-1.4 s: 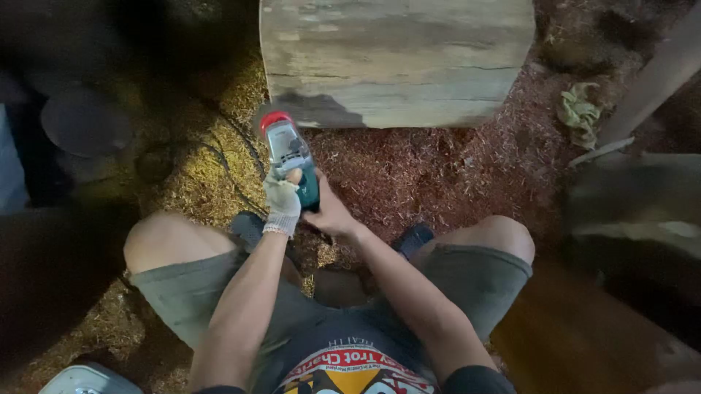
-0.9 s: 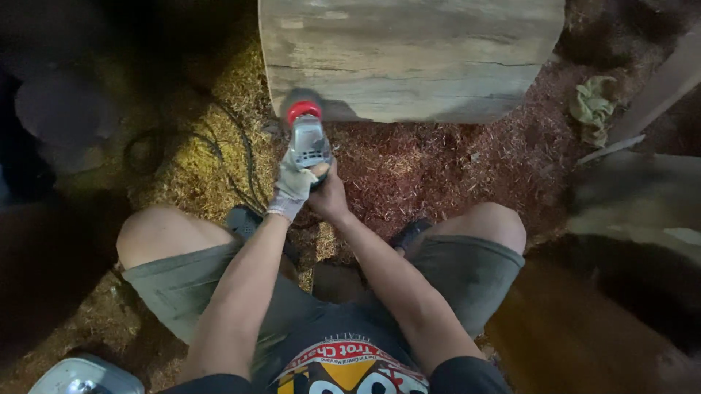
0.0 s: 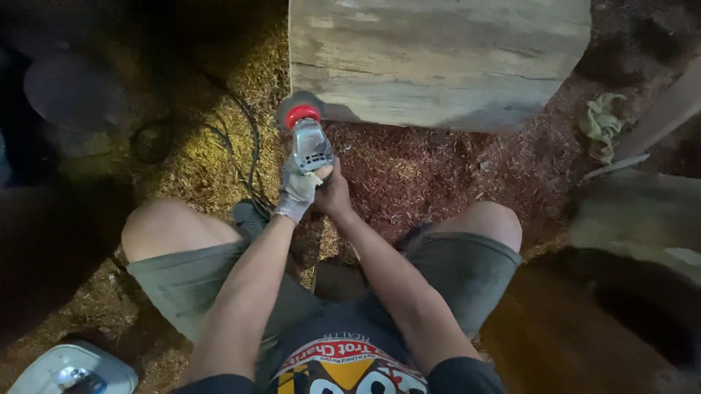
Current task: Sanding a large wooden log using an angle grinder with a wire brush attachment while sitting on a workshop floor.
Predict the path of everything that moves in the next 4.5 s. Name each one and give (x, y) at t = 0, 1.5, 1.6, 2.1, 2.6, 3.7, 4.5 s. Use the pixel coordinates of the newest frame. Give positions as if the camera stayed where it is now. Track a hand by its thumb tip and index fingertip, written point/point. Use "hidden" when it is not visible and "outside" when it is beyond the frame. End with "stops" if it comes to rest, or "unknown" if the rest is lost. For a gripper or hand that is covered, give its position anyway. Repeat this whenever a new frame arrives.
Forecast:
green angle grinder with red wire brush: (311, 147) (315, 138) (320, 138) (328, 126) (320, 129) (326, 129) (319, 127)
left hand: (330, 168)/(319, 145) (328, 152)/(326, 139) (336, 153)/(332, 140) (341, 146)/(328, 143) (336, 147)/(331, 139) (334, 151)/(332, 144) (338, 144)/(333, 133)
right hand: (303, 181)/(322, 156) (318, 178)/(346, 142) (317, 180)/(344, 142) (325, 172)/(349, 139) (322, 173)/(349, 135) (318, 170)/(344, 134) (317, 168)/(340, 131)

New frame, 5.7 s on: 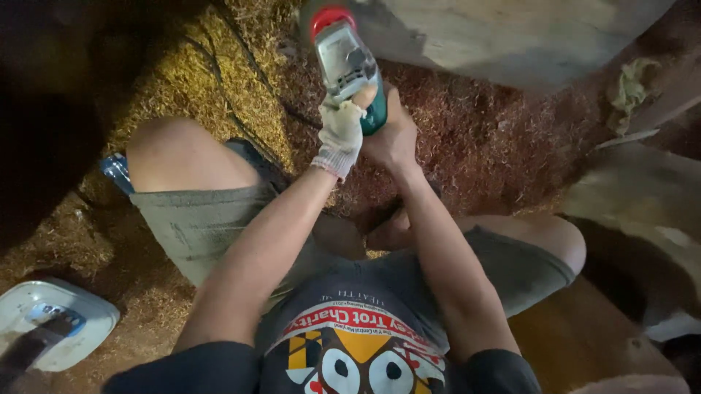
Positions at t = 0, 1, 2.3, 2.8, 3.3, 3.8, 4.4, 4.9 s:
green angle grinder with red wire brush: (348, 68) (367, 71) (348, 59) (341, 48) (409, 84) (346, 84) (338, 92) (344, 90)
left hand: (366, 93)/(355, 85) (376, 107)/(377, 81) (369, 72)/(366, 65) (363, 66)/(360, 62) (423, 122)/(385, 93) (368, 111)/(349, 82) (364, 117)/(344, 88) (364, 119)/(345, 89)
right hand: (346, 129)/(378, 94) (352, 124)/(390, 88) (344, 119)/(380, 88) (339, 114)/(375, 79) (363, 130)/(391, 112) (325, 128)/(353, 105) (317, 135)/(346, 111) (320, 131)/(347, 114)

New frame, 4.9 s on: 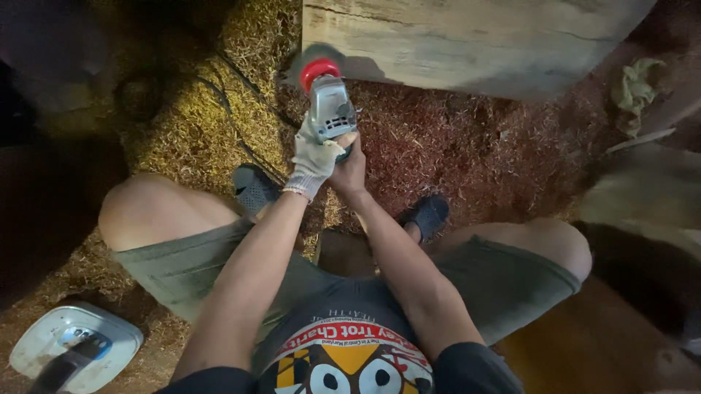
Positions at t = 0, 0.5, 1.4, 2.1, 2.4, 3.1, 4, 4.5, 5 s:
green angle grinder with red wire brush: (332, 109) (318, 115) (407, 99) (322, 70) (312, 71) (427, 64) (301, 56) (354, 38) (309, 34)
left hand: (354, 137)/(333, 109) (342, 136)/(325, 117) (422, 136)/(394, 105) (339, 95)/(334, 82) (330, 95)/(324, 81) (445, 104)/(427, 78) (322, 82)/(312, 66) (375, 73)/(362, 49) (329, 66)/(315, 43)
right hand: (313, 151)/(339, 132) (309, 159)/(333, 135) (365, 140)/(394, 124) (309, 125)/(347, 90) (305, 128)/(341, 90) (372, 108)/(403, 92) (301, 114)/(336, 75) (326, 96)/(365, 68) (301, 97)/(340, 60)

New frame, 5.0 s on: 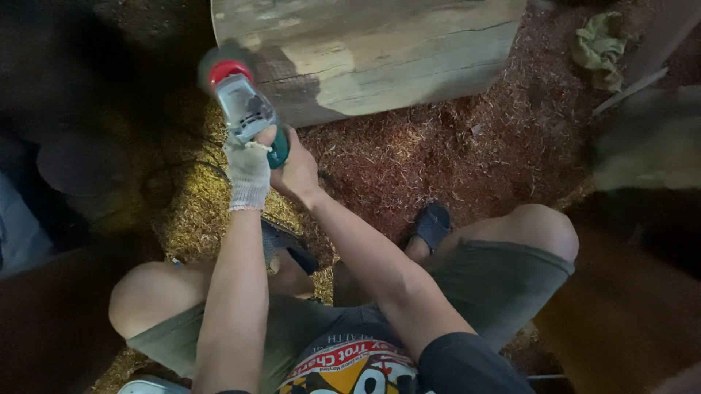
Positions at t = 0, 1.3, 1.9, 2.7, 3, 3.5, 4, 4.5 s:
green angle grinder with red wire brush: (249, 112) (406, 91) (252, 134) (297, 134) (364, 132) (333, 139) (408, 123) (447, 110)
left hand: (274, 129)/(260, 115) (422, 121)/(384, 98) (274, 149)/(264, 137) (320, 148)/(308, 135) (383, 153)/(360, 133) (357, 153)/(345, 142) (419, 148)/(394, 125) (460, 143)/(430, 111)
right hand: (254, 162)/(283, 121) (366, 141)/(398, 123) (262, 179)/(287, 138) (296, 179)/(327, 144) (343, 169)/(369, 149) (332, 180)/(361, 152) (388, 153)/(404, 143) (410, 141)/(427, 131)

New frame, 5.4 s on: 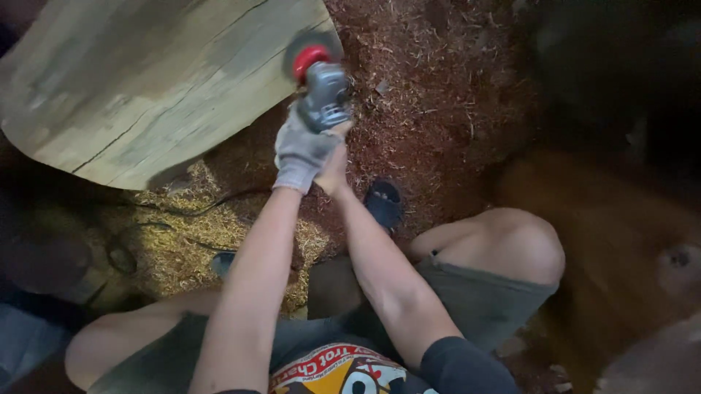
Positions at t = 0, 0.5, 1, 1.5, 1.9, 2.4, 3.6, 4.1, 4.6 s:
green angle grinder with red wire brush: (325, 97) (236, 118) (318, 61) (191, 113) (286, 45) (287, 47) (203, 47) (203, 46) (118, 125)
left hand: (349, 126)/(313, 95) (266, 134)/(248, 114) (344, 89)/(321, 70) (221, 121)/(211, 112) (316, 64)/(304, 56) (318, 71)/(307, 69) (227, 54)/(223, 53) (233, 64)/(231, 53) (143, 125)/(144, 121)
right hand: (296, 154)/(313, 131) (248, 168)/(273, 130) (297, 121)/(327, 94) (215, 163)/(240, 120) (274, 112)/(306, 78) (275, 113)/(308, 82) (221, 120)/(252, 86) (221, 116)/(249, 83) (161, 183)/(180, 138)

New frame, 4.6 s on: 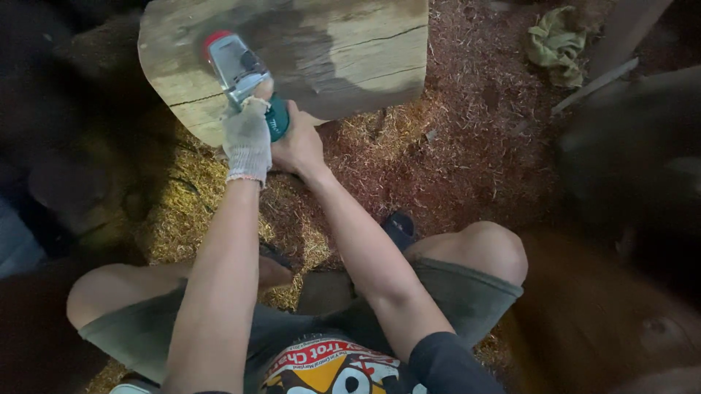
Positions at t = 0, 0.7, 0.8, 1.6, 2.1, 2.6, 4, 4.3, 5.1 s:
green angle grinder with red wire brush: (244, 79) (381, 38) (368, 39) (251, 100) (348, 82) (253, 111) (255, 149) (317, 139) (418, 122)
left hand: (266, 86)/(260, 83) (413, 55)/(369, 58) (396, 59)/(362, 55) (277, 111)/(263, 108) (364, 114)/(322, 92) (276, 122)/(248, 100) (281, 163)/(269, 152) (341, 159)/(318, 142) (435, 141)/(415, 124)
right hand: (255, 138)/(282, 108) (352, 90)/(377, 69) (343, 94)/(370, 70) (256, 153)/(292, 116) (317, 131)/(339, 118) (255, 163)/(283, 129) (257, 190)/(281, 156) (307, 175)/(326, 158) (384, 154)/(414, 143)

